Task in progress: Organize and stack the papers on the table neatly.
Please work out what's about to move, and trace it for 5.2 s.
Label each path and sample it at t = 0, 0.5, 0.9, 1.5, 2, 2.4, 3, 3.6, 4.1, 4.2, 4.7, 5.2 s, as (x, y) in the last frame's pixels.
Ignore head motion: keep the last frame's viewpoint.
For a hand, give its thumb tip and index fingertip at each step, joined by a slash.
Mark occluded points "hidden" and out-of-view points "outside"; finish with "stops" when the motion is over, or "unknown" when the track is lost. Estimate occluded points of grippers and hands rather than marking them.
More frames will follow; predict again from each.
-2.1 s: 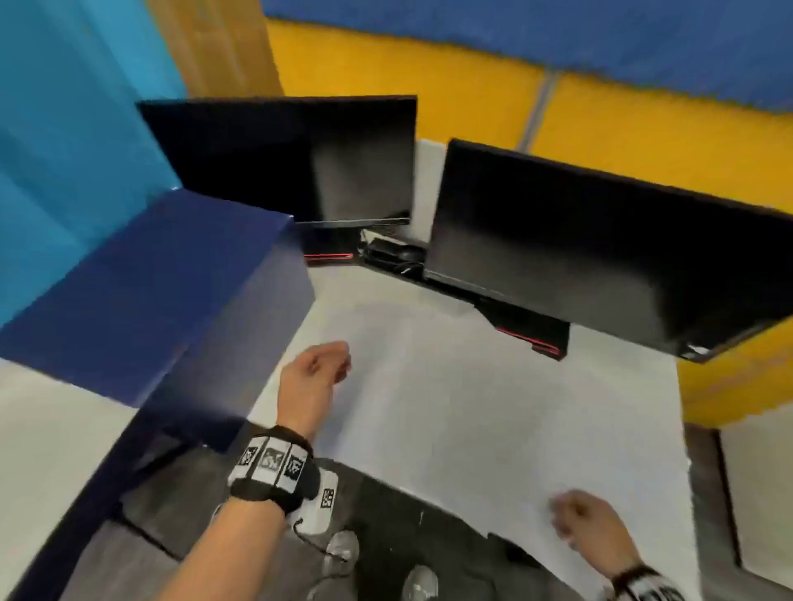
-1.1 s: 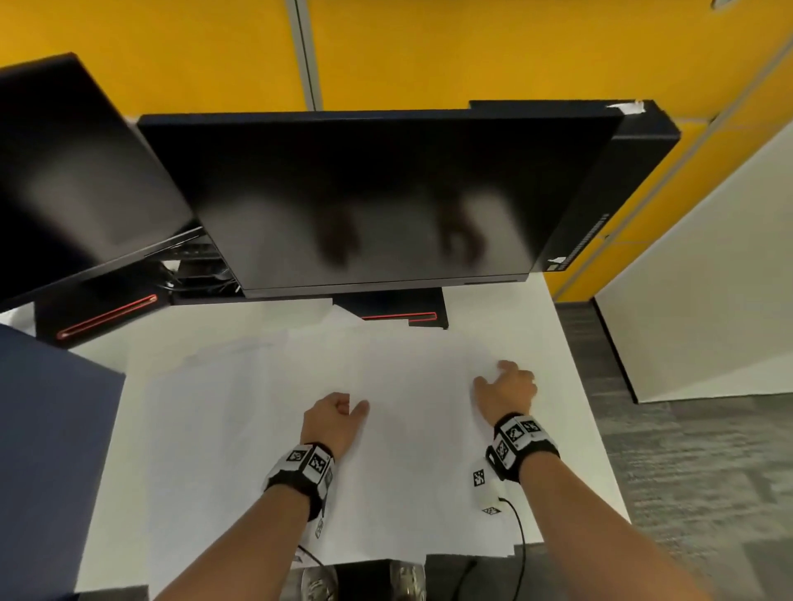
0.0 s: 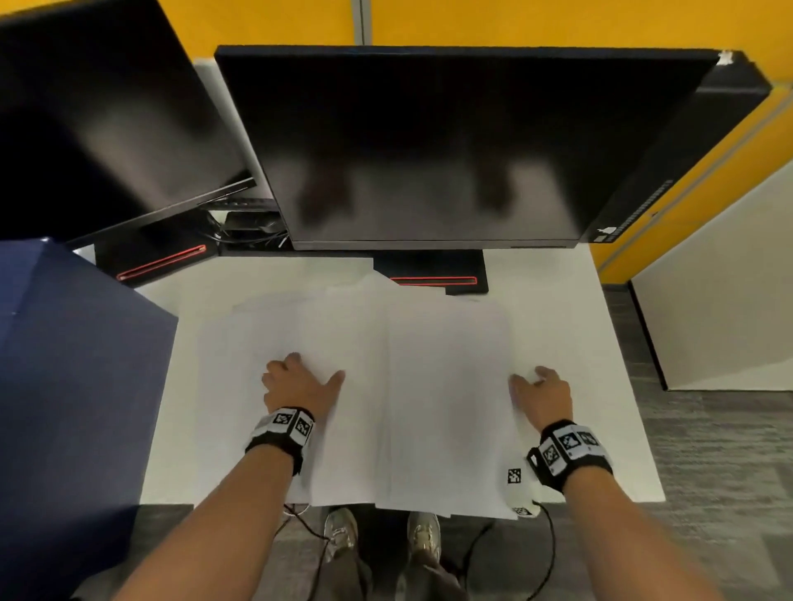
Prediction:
pile of white paper sheets: (365, 397) (351, 400) (346, 391) (341, 404) (345, 402) (349, 397) (333, 401) (323, 406) (298, 399) (304, 401) (330, 406) (326, 404)
left hand: (343, 374)/(298, 364) (332, 347)/(322, 350) (331, 370)/(321, 376) (336, 423)/(332, 441) (261, 383)/(219, 386) (264, 380)/(246, 382) (284, 403)/(283, 417) (238, 408)/(243, 413) (285, 418)/(272, 416) (303, 412)/(300, 427) (314, 427)/(300, 445) (306, 393)/(283, 384)
right hand: (511, 381)/(532, 372) (470, 351)/(491, 345) (472, 367)/(497, 358) (467, 415)/(481, 402) (445, 367)/(474, 358) (453, 373)/(483, 367) (417, 394)/(445, 382) (393, 437)/(395, 396) (323, 375)/(366, 342) (322, 377)/(376, 344) (407, 397)/(425, 383) (395, 369)/(429, 354)

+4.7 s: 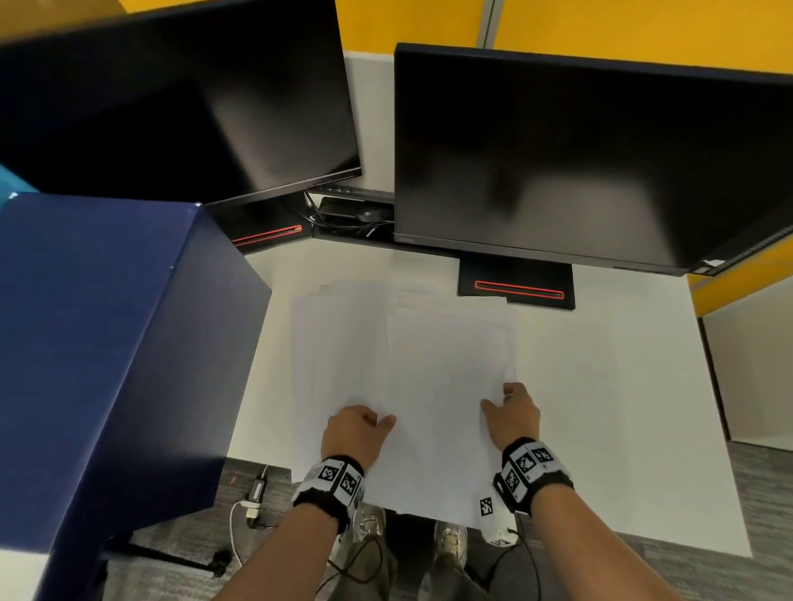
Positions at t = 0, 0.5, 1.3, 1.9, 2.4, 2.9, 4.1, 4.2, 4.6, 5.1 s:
pile of white paper sheets: (415, 397) (411, 395) (404, 403) (391, 395) (393, 397) (395, 408) (395, 374) (404, 340) (449, 331) (453, 325)
left hand: (395, 414)/(379, 429) (390, 381)/(364, 368) (337, 365)/(306, 364) (320, 349)/(315, 351) (320, 407)/(320, 411) (337, 459)/(334, 470) (358, 356)/(349, 336) (357, 341)/(348, 321) (401, 337)/(380, 303) (408, 318)/(374, 289)
right hand: (487, 401)/(504, 390) (477, 371)/(509, 361) (457, 374)/(486, 366) (448, 350)/(474, 341) (467, 405)/(480, 396) (472, 451)/(478, 455) (427, 362)/(437, 339) (440, 351)/(443, 332) (495, 339)/(507, 330) (505, 332)/(513, 311)

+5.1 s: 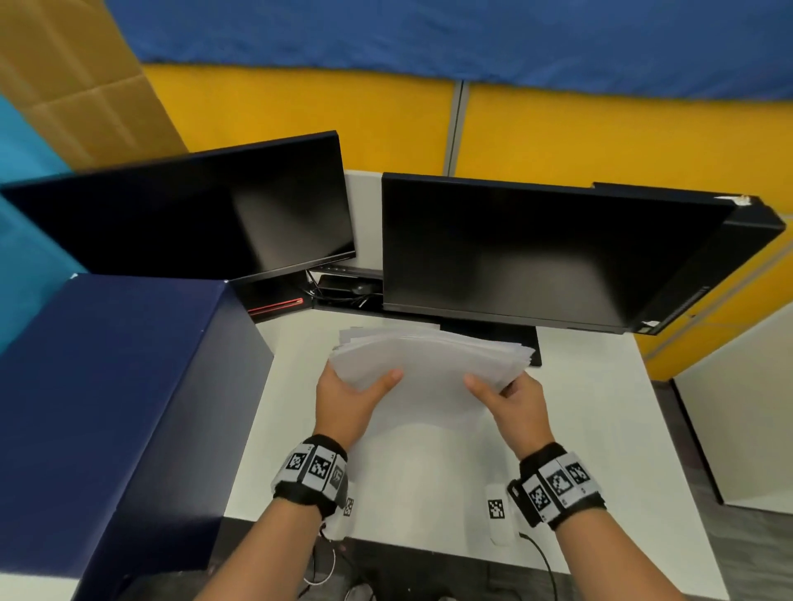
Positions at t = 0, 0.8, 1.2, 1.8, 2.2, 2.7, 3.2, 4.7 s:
pile of white paper sheets: (430, 371) (431, 376) (439, 367) (440, 370) (439, 372) (431, 369) (445, 355) (450, 384)
left hand: (394, 365)/(368, 344) (398, 386)/(383, 359) (406, 375)/(388, 345) (385, 326)/(377, 320) (376, 313)/(386, 322) (420, 348)/(395, 355) (368, 360)/(361, 343) (383, 374)/(377, 367)
right hand: (470, 374)/(477, 358) (461, 386)/(469, 356) (467, 380)/(477, 357) (490, 355)/(487, 350) (480, 366)/(486, 347) (448, 346)/(456, 347) (513, 380)/(527, 361) (514, 395)/(521, 387)

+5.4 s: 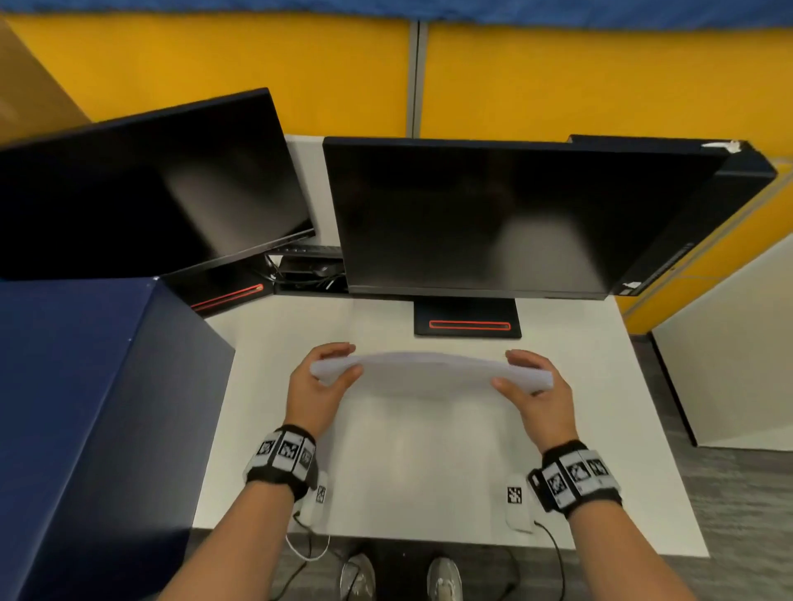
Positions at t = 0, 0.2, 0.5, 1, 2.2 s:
left hand: (356, 362)/(348, 353) (350, 360)/(342, 356) (340, 347)/(338, 344) (366, 340)/(359, 333) (393, 402)/(385, 404)
right hand: (498, 376)/(508, 363) (503, 374)/(516, 367) (525, 362)/(519, 366) (471, 386)/(489, 355) (457, 393)/(470, 383)

